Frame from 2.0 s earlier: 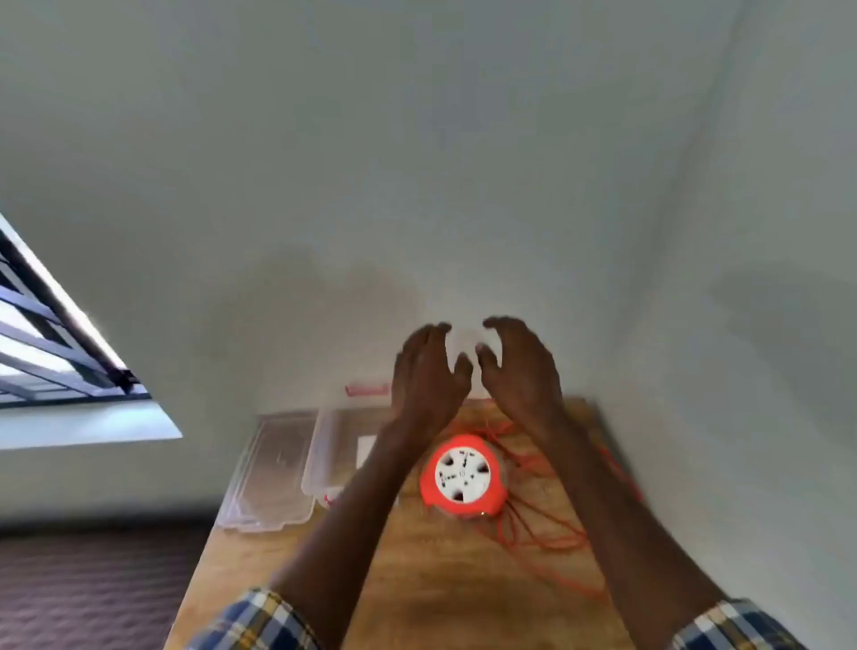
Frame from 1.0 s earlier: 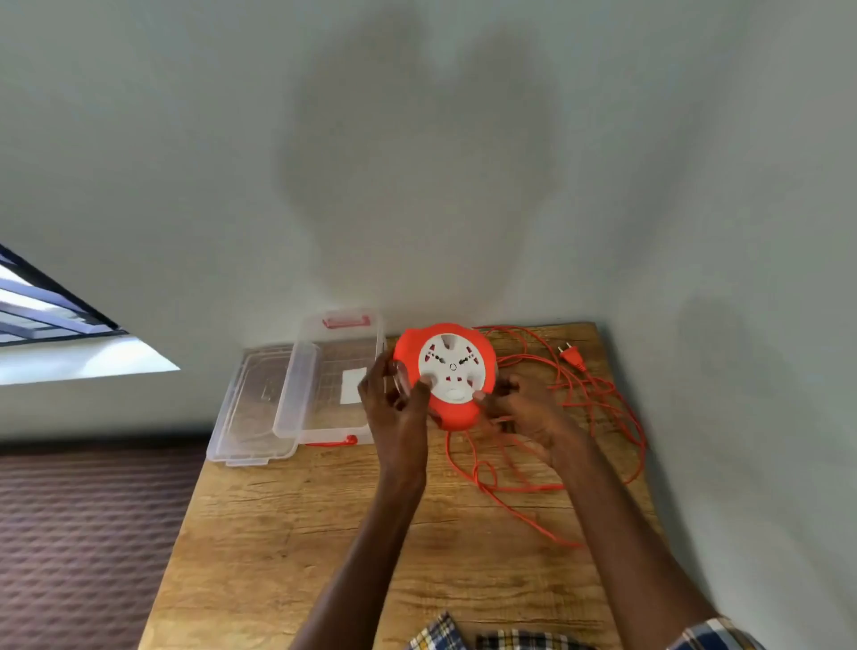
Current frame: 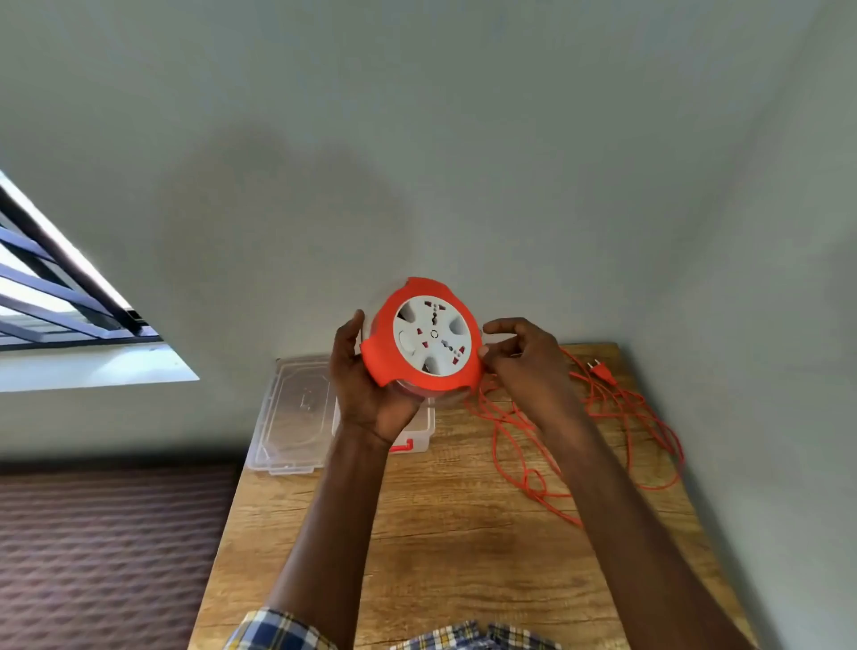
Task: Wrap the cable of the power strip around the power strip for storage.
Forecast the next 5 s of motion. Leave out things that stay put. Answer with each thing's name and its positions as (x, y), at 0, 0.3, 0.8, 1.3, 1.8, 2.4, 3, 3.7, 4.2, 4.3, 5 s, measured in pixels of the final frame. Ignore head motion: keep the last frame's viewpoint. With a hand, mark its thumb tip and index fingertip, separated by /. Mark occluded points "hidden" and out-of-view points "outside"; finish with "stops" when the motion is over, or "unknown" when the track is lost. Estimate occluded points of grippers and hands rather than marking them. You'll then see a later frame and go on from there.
round orange and white power strip reel with cable: (426, 336) (418, 330) (429, 316) (433, 317) (447, 318) (449, 324) stops
left hand: (378, 313)/(430, 307) (362, 272)/(429, 278) (384, 271)/(436, 271) (399, 265)/(451, 282) (416, 266)/(461, 284) (420, 272)/(465, 289) (425, 272)/(464, 295) (426, 274)/(465, 298) stops
right hand: (484, 350)/(485, 331) (452, 344)/(452, 360) (454, 327)/(472, 347) (460, 344)/(428, 306) (454, 316)/(462, 283) (444, 316)/(468, 294) (458, 354)/(445, 314) (456, 355)/(444, 314) (479, 354)/(445, 338) stops

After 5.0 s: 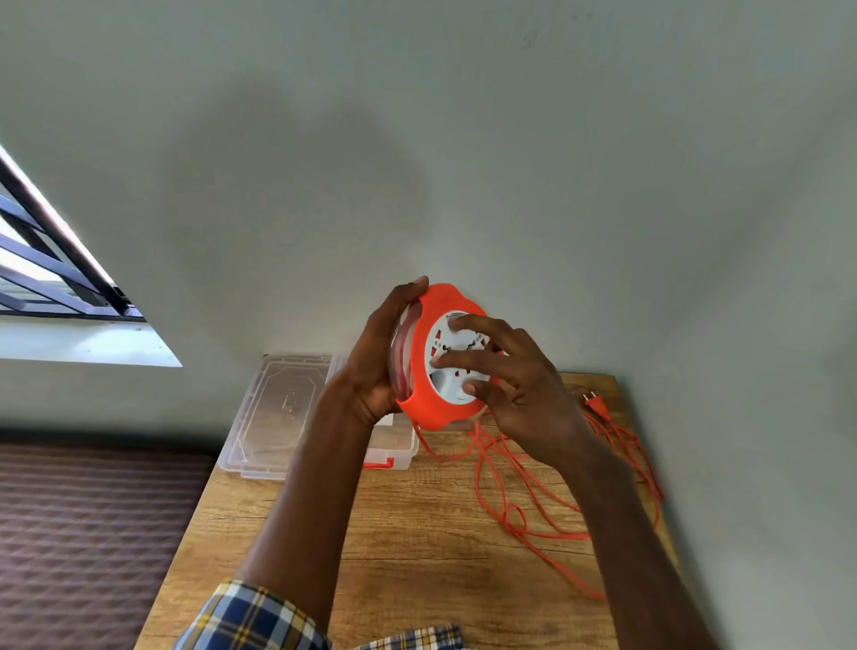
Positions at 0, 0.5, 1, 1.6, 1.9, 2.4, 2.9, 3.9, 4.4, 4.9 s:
right hand: (472, 384)/(440, 359) (490, 391)/(437, 376) (446, 366)/(459, 325) (447, 370)/(460, 325) (462, 363)/(460, 327) (474, 382)/(437, 361) (469, 363)/(460, 335) (457, 376)/(463, 337) (448, 341)/(475, 335) (454, 390)/(447, 342)

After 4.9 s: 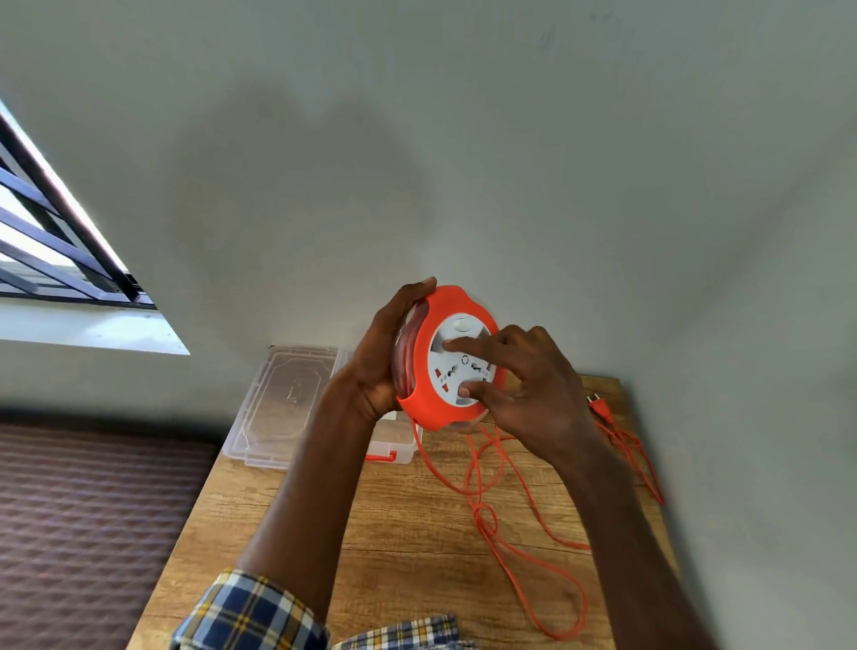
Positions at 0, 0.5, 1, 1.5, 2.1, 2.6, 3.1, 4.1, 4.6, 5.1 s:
right hand: (461, 385)/(455, 337) (475, 362)/(464, 331) (446, 354)/(477, 320) (470, 382)/(438, 351) (475, 348)/(476, 317) (447, 375)/(462, 320) (470, 378)/(443, 347) (458, 385)/(451, 339) (477, 380)/(449, 344) (452, 346)/(481, 317)

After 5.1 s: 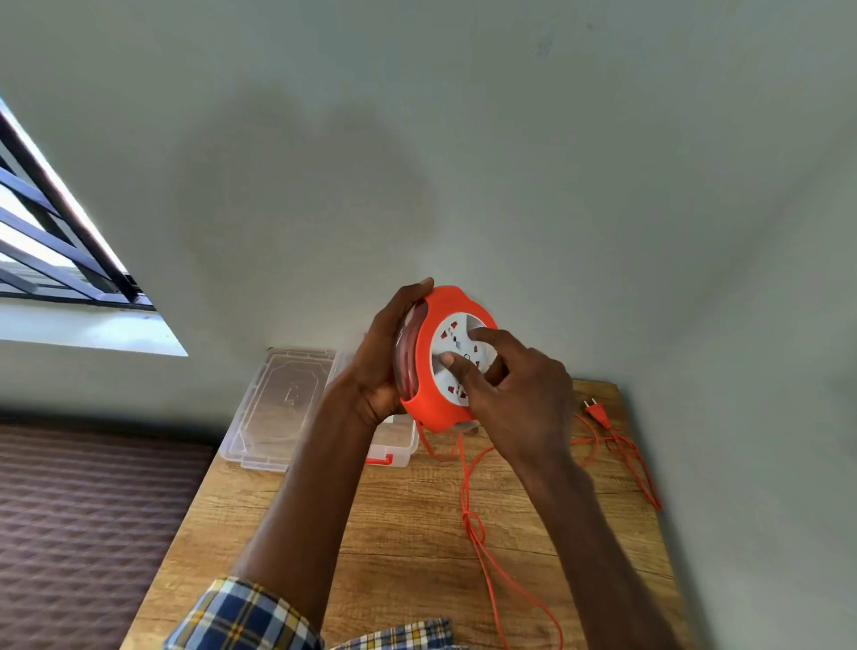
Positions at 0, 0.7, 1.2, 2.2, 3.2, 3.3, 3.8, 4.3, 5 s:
right hand: (448, 350)/(477, 321) (455, 380)/(452, 334) (475, 381)/(446, 353) (462, 360)/(463, 329) (470, 386)/(442, 353) (466, 388)/(438, 356) (443, 359)/(476, 327) (471, 387)/(434, 355) (479, 384)/(444, 353)

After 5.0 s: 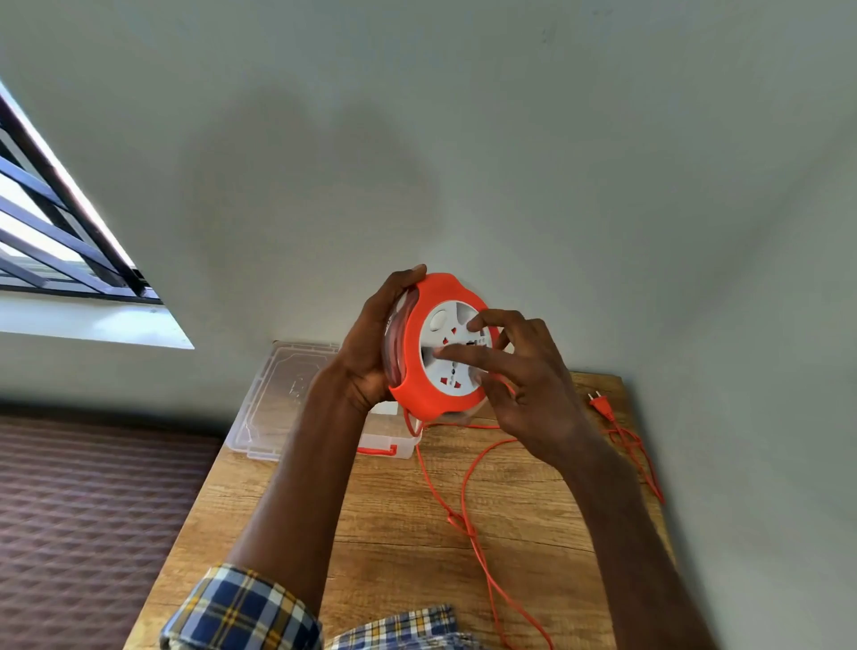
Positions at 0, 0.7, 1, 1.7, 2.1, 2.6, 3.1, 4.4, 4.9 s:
left hand: (425, 276)/(468, 303) (444, 278)/(480, 308) (432, 279)/(472, 309) (445, 284)/(483, 316) (434, 280)/(471, 308) (443, 281)/(485, 309) (435, 284)/(476, 313) (437, 277)/(475, 307) (433, 272)/(472, 300)
right hand: (483, 374)/(448, 342) (465, 351)/(482, 320) (472, 383)/(439, 351) (445, 348)/(479, 316) (477, 380)/(441, 348) (448, 348)/(480, 314) (481, 377)/(445, 349) (459, 374)/(458, 323) (466, 350)/(468, 312)

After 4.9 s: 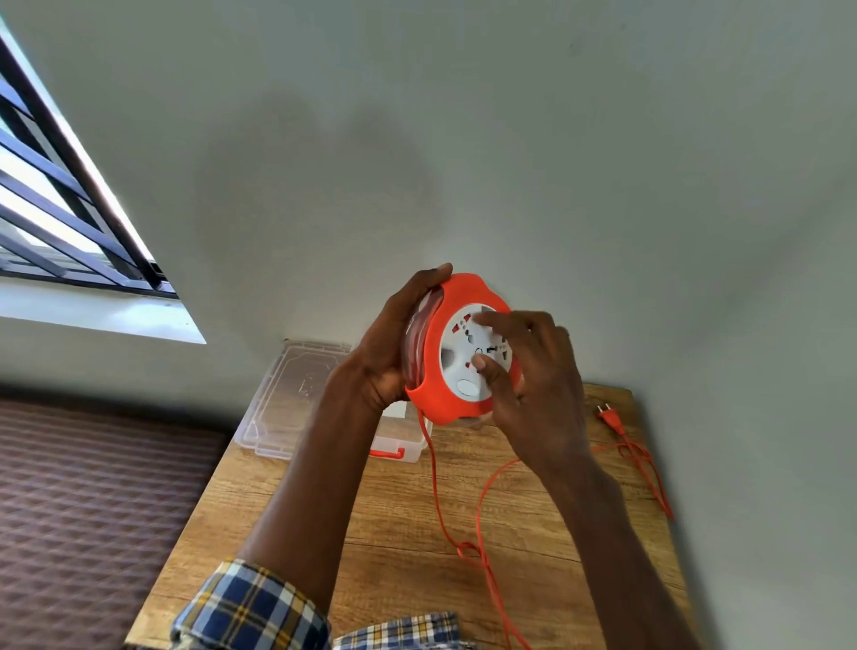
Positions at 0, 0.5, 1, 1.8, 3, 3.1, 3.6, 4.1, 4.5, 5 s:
round orange and white power strip reel with cable: (462, 348) (461, 352) (465, 346) (470, 353) (369, 331) (378, 334) (389, 337) (383, 339) (403, 347) (407, 345)
left hand: (452, 277)/(489, 306) (452, 283)/(489, 316) (462, 274)/(497, 307) (465, 284)/(495, 318) (320, 324)/(379, 306) (327, 324)/(382, 307) (339, 322)/(393, 308) (332, 329)/(390, 315) (351, 330)/(402, 315) (356, 325)/(409, 314)
right hand: (481, 356)/(485, 318) (482, 384)/(463, 344) (484, 358)/(500, 316) (463, 367)/(494, 319) (511, 370)/(501, 365) (473, 375)/(470, 355) (478, 381)/(467, 379) (473, 396)/(472, 336) (461, 355)/(467, 320) (493, 359)/(483, 349)

